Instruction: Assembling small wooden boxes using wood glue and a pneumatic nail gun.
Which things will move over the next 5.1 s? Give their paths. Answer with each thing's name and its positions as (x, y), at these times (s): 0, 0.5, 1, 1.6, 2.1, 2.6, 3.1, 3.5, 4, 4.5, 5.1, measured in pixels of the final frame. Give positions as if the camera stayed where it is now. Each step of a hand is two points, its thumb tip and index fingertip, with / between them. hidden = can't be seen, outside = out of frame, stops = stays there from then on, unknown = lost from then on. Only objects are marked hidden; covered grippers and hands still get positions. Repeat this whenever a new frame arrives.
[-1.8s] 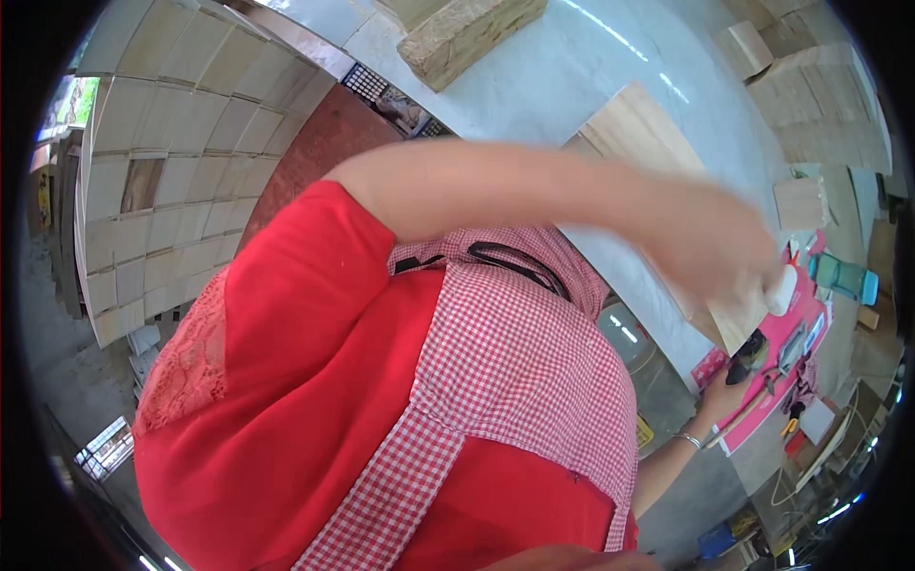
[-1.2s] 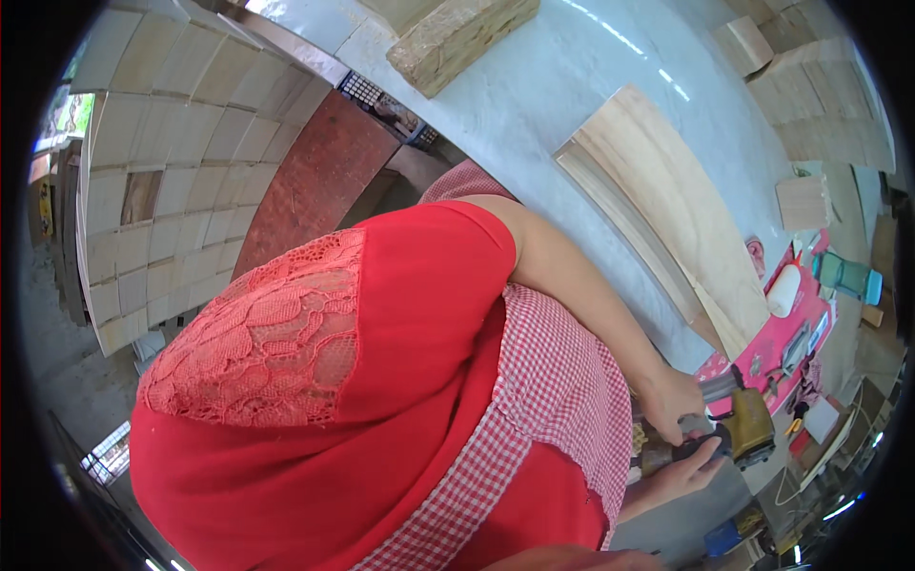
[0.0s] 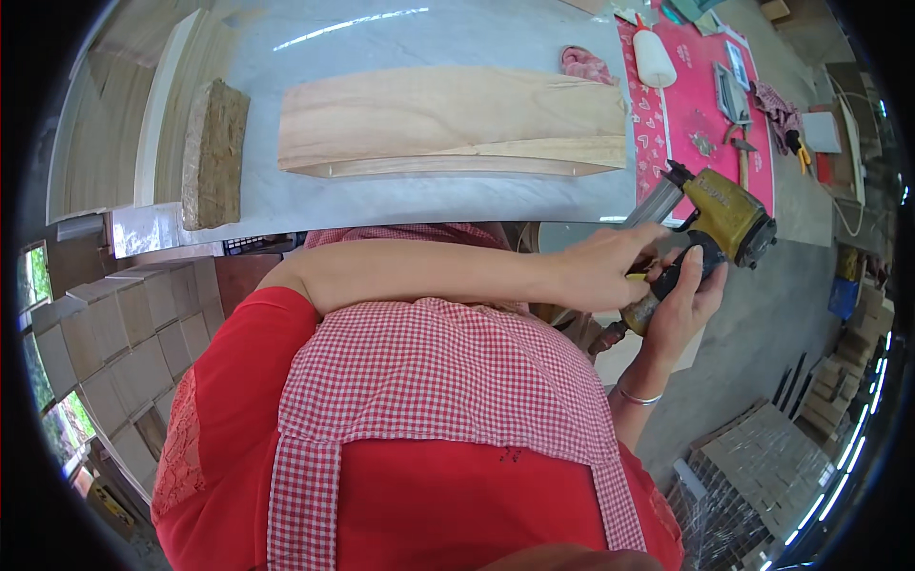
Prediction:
yellow pneumatic nail gun: (705, 228) (717, 237) (701, 203) (685, 184) (685, 183) (685, 183) (686, 181) (686, 184) (663, 189) (673, 186) (679, 183)
silver strip of nails: hidden hidden hidden hidden hidden hidden (730, 109) (733, 112) (673, 153) (660, 160) (660, 152)
left hand: (641, 291)/(663, 247) (644, 287)/(661, 236) (578, 296)/(573, 293) (564, 290)/(568, 290) (561, 290)/(566, 294) (566, 289)/(567, 290) (569, 286)/(568, 290) (569, 290)/(570, 292) (572, 288)/(577, 285) stops
right hand: (698, 248)/(690, 255) (711, 254)/(706, 252) (721, 215)/(700, 218) (743, 122)/(744, 125) (729, 109)/(732, 112) (732, 111)/(731, 115) (734, 111)/(735, 115) (739, 115)/(739, 118) (675, 162)/(677, 149) (664, 169)/(672, 155) (657, 164)/(668, 151)

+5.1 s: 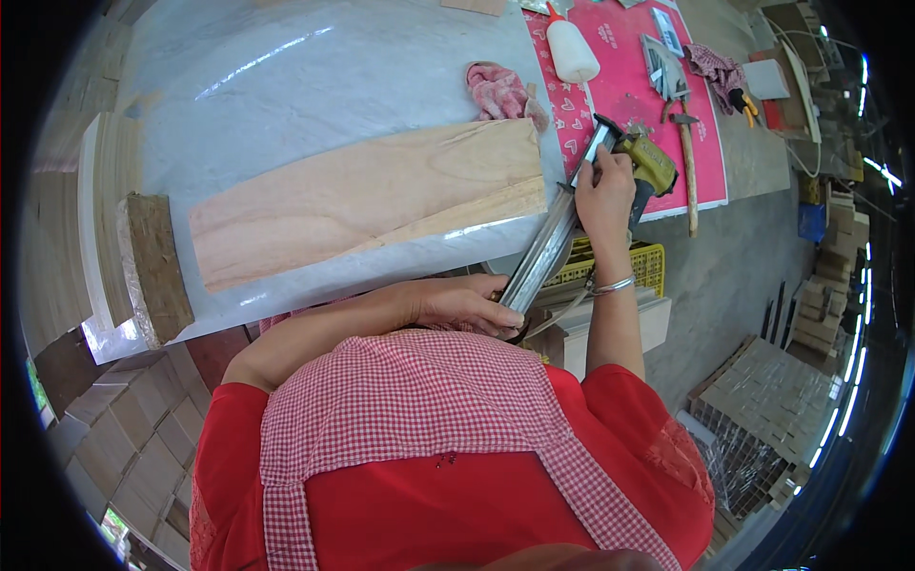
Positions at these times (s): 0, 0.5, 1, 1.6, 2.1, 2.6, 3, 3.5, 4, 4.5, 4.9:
yellow pneumatic nail gun: (615, 186) (608, 185) (623, 183) (717, 191) (677, 200) (670, 190) (669, 178) (656, 110) (646, 96) (697, 101) (602, 38)
rectangular wooden box frame: (372, 201) (372, 201) (372, 201) (372, 201) (357, 189) (363, 183) (367, 178) (367, 175) (365, 174) (401, 148) (401, 148)
left hand: (523, 321)/(523, 312) (512, 333)/(515, 285) (512, 321)/(517, 286) (511, 306)/(522, 273) (434, 207)/(394, 117) unknown
right hand: (590, 162)/(600, 145) (599, 156)/(604, 143) (623, 176)/(622, 186) (692, 221)/(712, 197) (668, 235)/(687, 188) (670, 225)/(684, 184) (663, 213)/(684, 164) (649, 154)/(659, 110) (647, 139)/(659, 91) (692, 147)/(705, 106) (621, 121)/(632, 30)

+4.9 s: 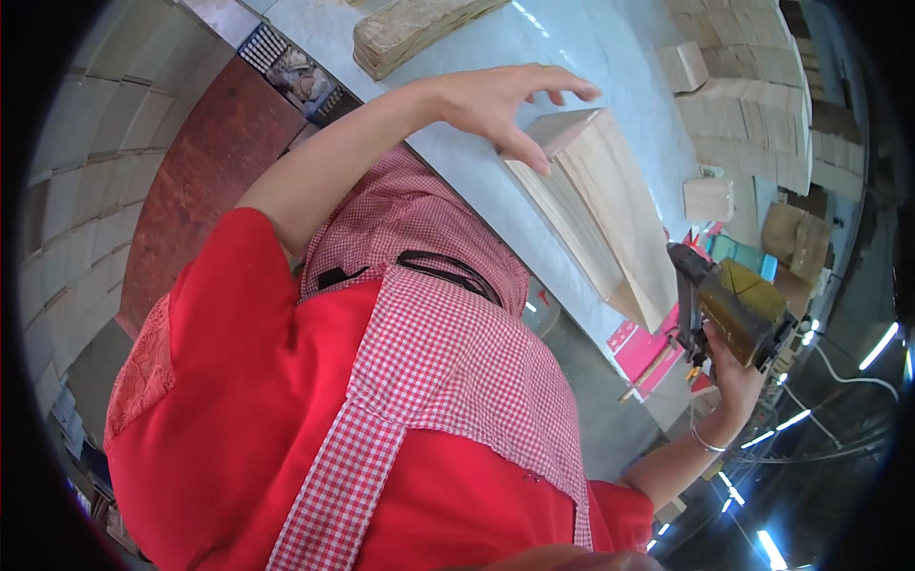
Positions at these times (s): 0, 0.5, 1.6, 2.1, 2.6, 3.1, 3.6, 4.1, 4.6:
yellow pneumatic nail gun: (732, 307) (738, 232) (718, 159) (698, 212) (701, 211) (752, 300) (659, 342) stops
rectangular wooden box frame: (600, 211) (610, 218) (604, 216) (610, 230) (608, 232) (608, 218) (588, 211) (583, 204) (573, 167)
left hand: (541, 162)/(591, 91) (551, 180)/(608, 113) (551, 183)/(607, 116) (568, 167)/(596, 106) (561, 157)/(593, 109) (522, 156)/(561, 109) (552, 91)/(539, 98) (546, 89)/(521, 96) (460, 93)/(483, 62)
right hand: (708, 335)/(739, 314) (711, 265)/(742, 236) (697, 200)/(717, 179) (684, 255)/(697, 226) (668, 263)/(701, 229) (728, 310)/(746, 309) (639, 353)/(662, 349) (664, 315)/(645, 298) (645, 291)/(633, 268)

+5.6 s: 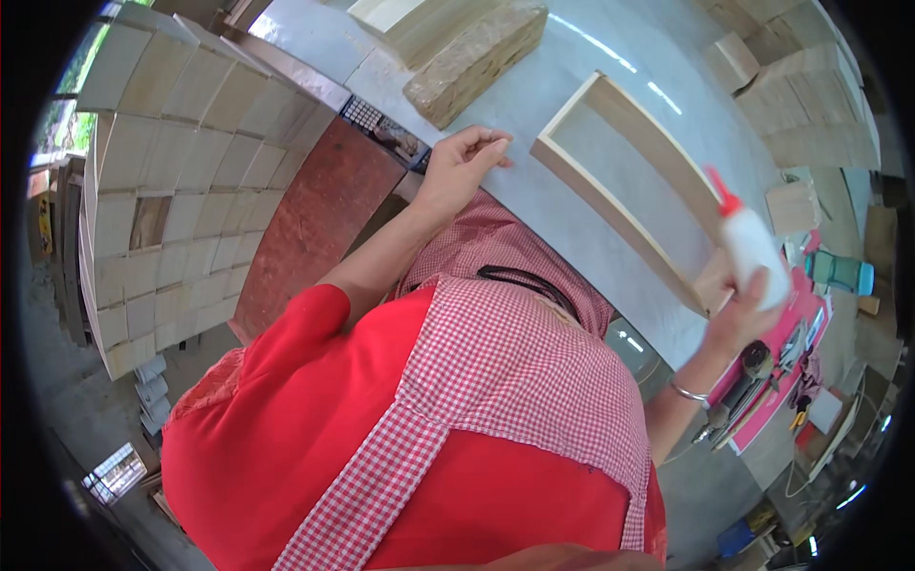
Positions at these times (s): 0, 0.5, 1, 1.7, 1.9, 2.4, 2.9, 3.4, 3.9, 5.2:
white glue bottle with red nozzle: (752, 253) (638, 192) (653, 164) (698, 145) (715, 168) (758, 253) (775, 310) (768, 338) (746, 368) (707, 286)
right hand: (762, 266)/(771, 260) (637, 202)/(680, 177) (653, 168)/(694, 155) (700, 142)/(730, 142) (717, 163)/(743, 166) (762, 250)/(784, 256) (781, 309)/(796, 318) (773, 336)/(788, 343) (753, 372)/(770, 373) (716, 282)/(736, 283)

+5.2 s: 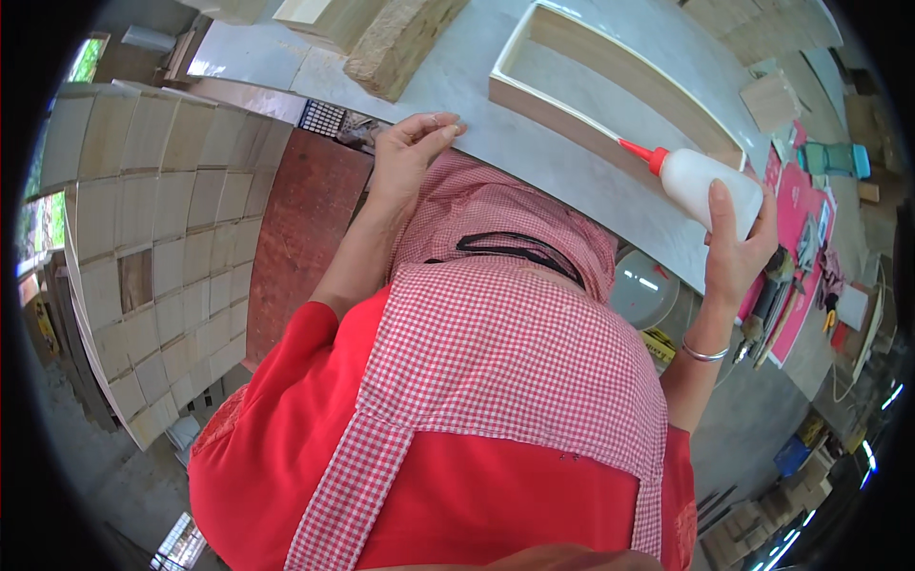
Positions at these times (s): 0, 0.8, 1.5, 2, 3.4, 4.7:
rectangular wooden box frame: (618, 97) (618, 97) (618, 97) (618, 97) (642, 84) (618, 119)
white glue bottle with red nozzle: (708, 188) (764, 274) (786, 229) (783, 178) (780, 189) (780, 189)
left hand: (450, 130)/(453, 119) (449, 125)/(453, 114) (458, 132)/(454, 107) (462, 106)/(456, 87) (494, 42)/(490, 16) (461, 109)/(458, 73)
right hand: (716, 182)/(736, 180) (780, 271)/(791, 270) (793, 237)/(795, 254) (781, 176)/(765, 171) (756, 198)/(751, 170) (690, 215)/(698, 207)

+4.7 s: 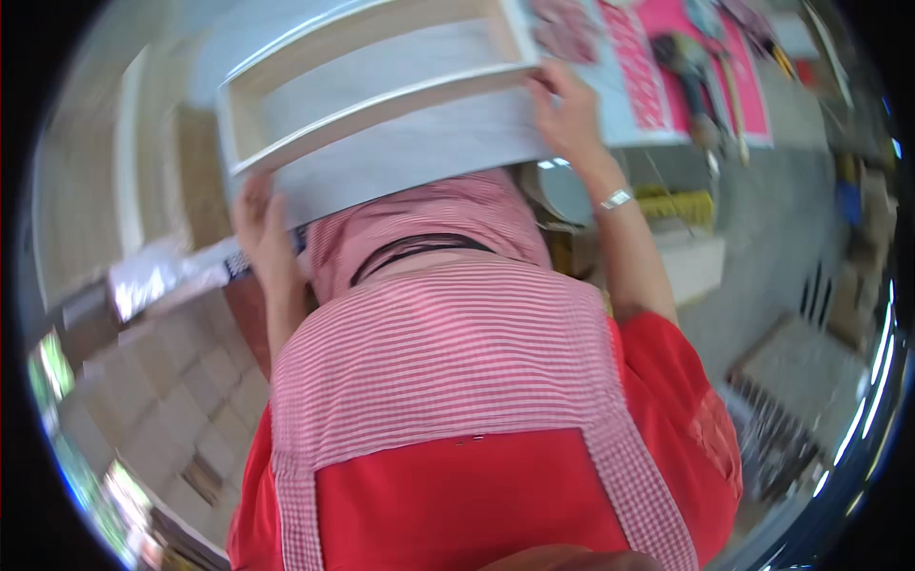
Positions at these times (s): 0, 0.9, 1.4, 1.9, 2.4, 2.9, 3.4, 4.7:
rectangular wooden box frame: (379, 81) (370, 103) stops
thin plywood panel: hidden (692, 275) (426, 6) (303, 104) (316, 86) (329, 80) (345, 73) (361, 67)
left hand: (275, 198)/(253, 176) (252, 202)/(242, 188) (275, 175)/(254, 161) (264, 169)/(249, 162) (252, 175)/(240, 172) (250, 178)/(239, 173) (249, 178)/(237, 175) (320, 127)/(281, 92)
right hand: (531, 84)/(532, 70) (677, 259)/(690, 291) (566, 83)/outside (460, 68)/outside (450, 75)/(362, 8) (440, 73)/(370, 20) (557, 74)/(560, 64) (680, 89)/(706, 74)

